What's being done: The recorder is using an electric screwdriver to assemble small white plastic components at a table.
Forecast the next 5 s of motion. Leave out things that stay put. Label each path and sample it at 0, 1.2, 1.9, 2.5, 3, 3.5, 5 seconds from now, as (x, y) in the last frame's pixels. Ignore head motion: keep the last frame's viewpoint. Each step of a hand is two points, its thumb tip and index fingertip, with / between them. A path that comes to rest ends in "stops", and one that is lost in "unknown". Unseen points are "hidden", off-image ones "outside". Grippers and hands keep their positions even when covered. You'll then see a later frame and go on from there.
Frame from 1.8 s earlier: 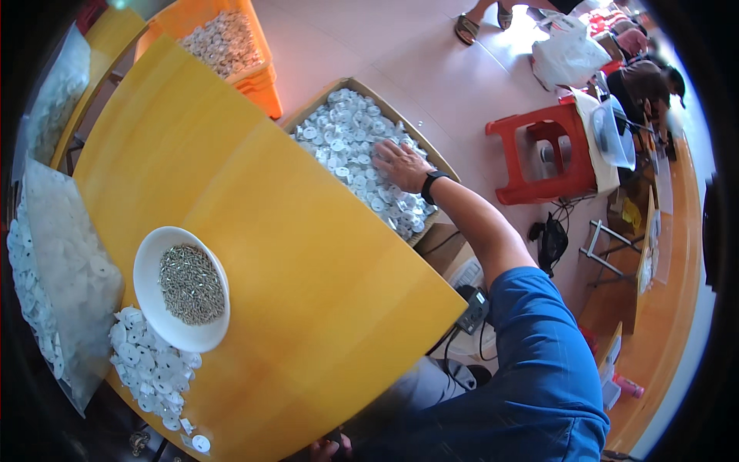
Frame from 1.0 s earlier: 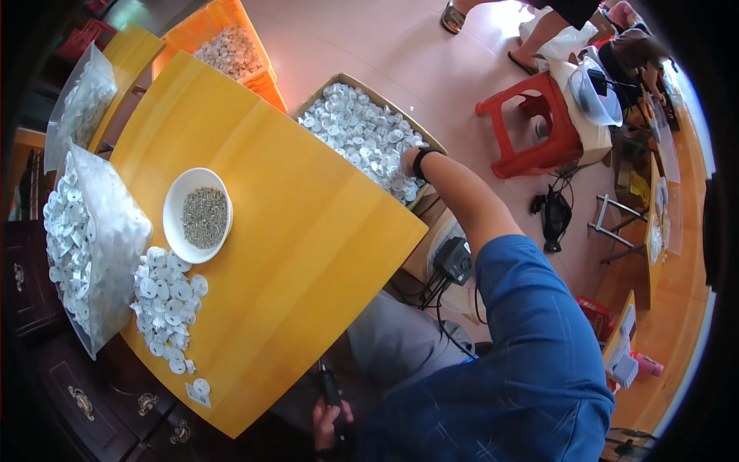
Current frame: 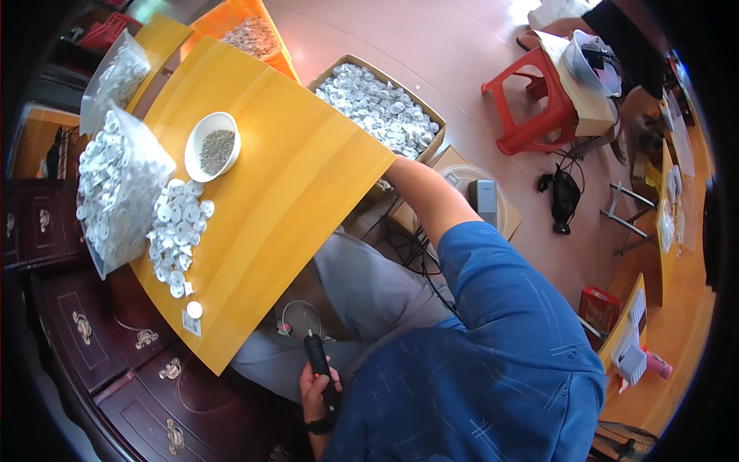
black electric screwdriver: (320, 367) (279, 384) (277, 384) (276, 377) (279, 372) (283, 366) (286, 367)
left hand: (326, 377)/(326, 358) (292, 394)/(286, 379) (290, 391)/(282, 375) (287, 385)/(276, 364) (290, 379)/(284, 364) (288, 374)/(290, 360) (289, 373)/(294, 363)
right hand: (365, 158)/(370, 157) (218, 126)/(223, 123) (209, 115)/(212, 106) (217, 226)/(220, 223) (241, 243)/(239, 240) (239, 307)/(231, 307) (245, 324)/(237, 322)

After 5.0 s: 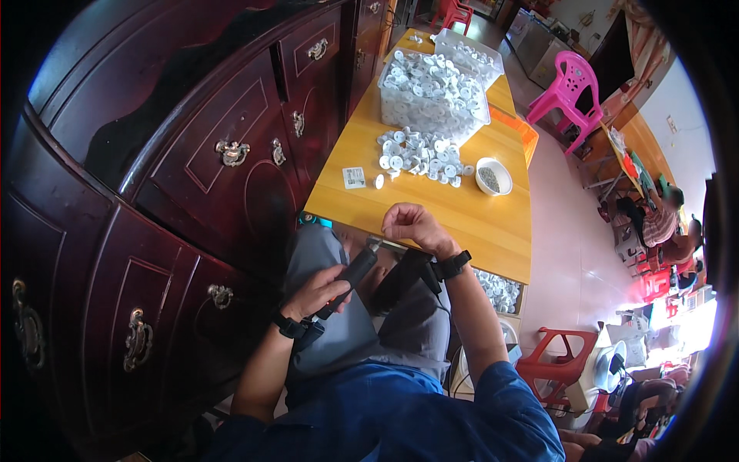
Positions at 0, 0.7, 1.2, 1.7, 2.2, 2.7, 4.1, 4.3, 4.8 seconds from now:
black electric screwdriver: (349, 278) (345, 279) (343, 277) (338, 271) (343, 256) (363, 247) stops
small white plastic component: (379, 181) (379, 181) (379, 181) (382, 179) (401, 192) (401, 201) stops
left hand: (348, 284)/(352, 285) (342, 284)/(350, 284) (341, 283)/(350, 280) (333, 275)/(347, 274) (342, 259)/(350, 259) (364, 253)/(365, 255) stops
right hand: (389, 231)/(388, 224) (386, 232)/(385, 227) (378, 230)/(375, 221) (380, 184)/(381, 171) (396, 197)/(397, 186) (399, 204)/(399, 198) (396, 209)/(396, 199) stops

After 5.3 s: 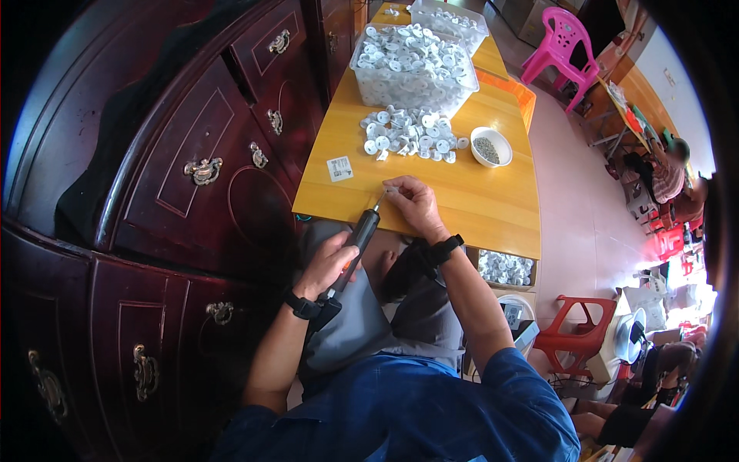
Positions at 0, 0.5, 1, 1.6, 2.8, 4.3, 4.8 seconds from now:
black electric screwdriver: (357, 243) (356, 243) (338, 241) (302, 259) (310, 258) (315, 255) (337, 256)
small white plastic component: (390, 188) (390, 192) (415, 181) (460, 185) (475, 192) stops
left hand: (355, 248)/(363, 246) (356, 247)/(365, 243) (336, 242)/(346, 242) (300, 262)/(308, 260) (309, 263)/(315, 258) (313, 262)/(321, 256) (334, 267)/(341, 261)
right hand: (388, 195)/(386, 185) (387, 196)/(387, 187) (412, 181)/(411, 171) (456, 181)/(458, 176) (480, 148)/(482, 145) (476, 149)/(476, 148) (385, 188)/(381, 189)

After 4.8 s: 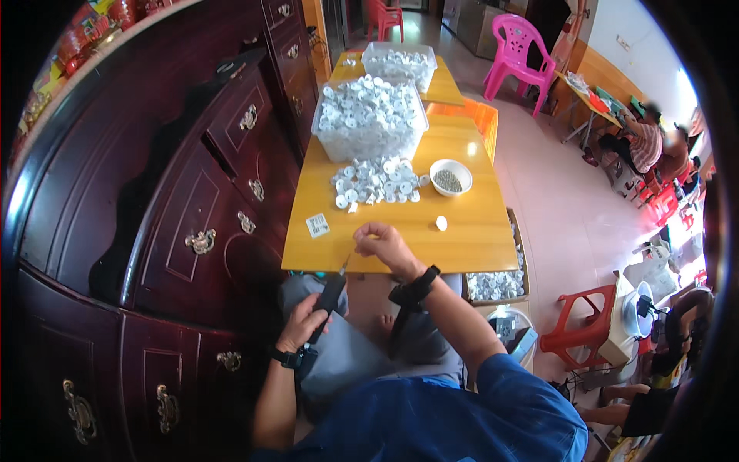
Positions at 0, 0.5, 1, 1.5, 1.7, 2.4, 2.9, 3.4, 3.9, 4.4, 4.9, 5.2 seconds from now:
black electric screwdriver: (327, 303) (325, 299) (328, 299) (331, 297) (325, 294) (371, 289) (387, 285) stops
small white plastic component: (441, 223) (441, 223) (441, 223) (441, 223) (439, 224) (430, 228) (420, 236) stops
left hand: (325, 312)/(331, 307) (326, 308)/(332, 301) (325, 304)/(335, 300) (328, 301)/(338, 298) (324, 300)/(333, 297) (370, 300)/(375, 295) (390, 292)/(390, 286) (394, 289)/(393, 285) (392, 288)/(392, 287) (392, 288)/(392, 287) stops
right hand: (359, 236)/(356, 237) (351, 247)/(349, 245) (355, 244)/(353, 244) (372, 238)/(370, 229) (428, 223)/(430, 214) (426, 233)/(425, 224) (416, 241)/(415, 233) (416, 242)/(415, 234) stops

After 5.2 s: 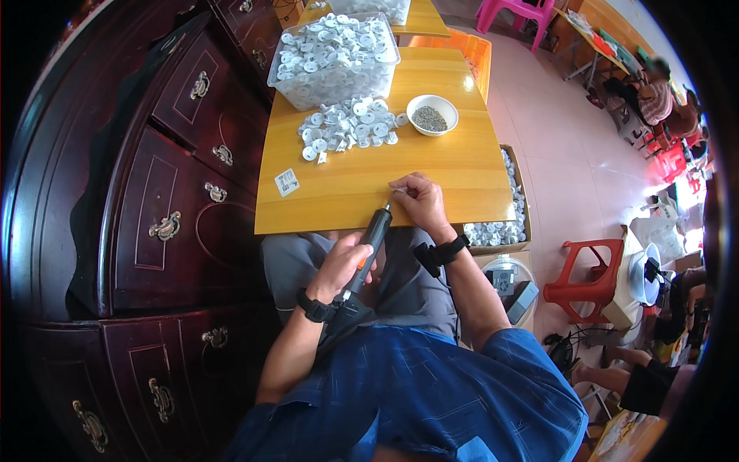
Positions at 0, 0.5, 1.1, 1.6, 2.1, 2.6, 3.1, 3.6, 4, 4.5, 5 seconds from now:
black electric screwdriver: (369, 243) (348, 247) (303, 291) (316, 280) (337, 290) hidden hidden hidden (347, 325) (375, 318) (352, 293)
small white plastic component: (400, 189) (407, 177) (430, 173) (433, 176) (437, 178) (440, 178) (442, 178) (444, 178) (444, 177) (439, 176) (436, 170)
left hand: (370, 245)/(377, 247) (347, 247)/(355, 251) (309, 300)/(302, 294) (312, 295)/(304, 283) (333, 296)/(335, 279) (376, 302)/(375, 290) (381, 307)/(378, 298) (371, 312)/(369, 307) (370, 313)/(367, 311) (370, 321)/(366, 320) (351, 298)/(350, 299)
right hand: (395, 194)/(395, 184) (401, 180)/(400, 172) (426, 171)/(425, 167) (428, 178)/(427, 175) (440, 182)/(438, 174) (444, 182)/(444, 174) (448, 180)/(446, 174) (448, 181)/(448, 172) (448, 180)/(447, 171) (443, 179)/(442, 170) (436, 171)/(433, 161)

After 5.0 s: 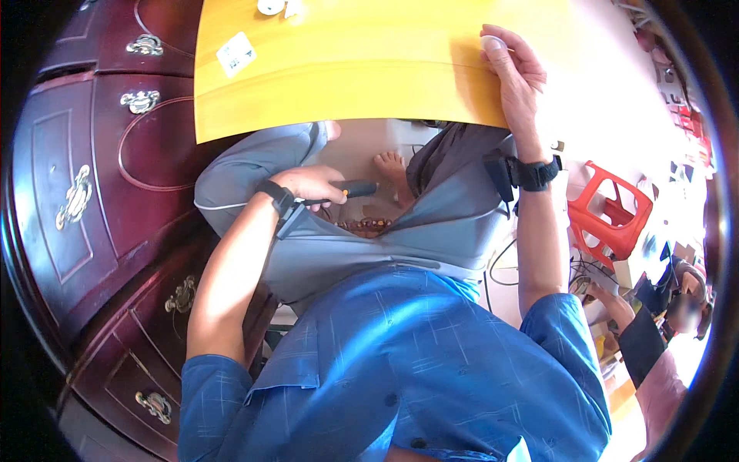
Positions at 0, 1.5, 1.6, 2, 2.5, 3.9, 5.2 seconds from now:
black electric screwdriver: (344, 191) (326, 221) (326, 217) (363, 199) hidden hidden (325, 183)
left hand: (343, 200)/(342, 198) (313, 249)/(332, 211) (314, 243)/(329, 209) (354, 207)/(356, 196) unknown
right hand: (492, 44)/(487, 28) (480, 116)/(468, 122) (491, 104)/(479, 109) (546, 48)/(539, 47) (562, 66)/(555, 64) (576, 77)/(565, 75) (524, 35)/(517, 36)

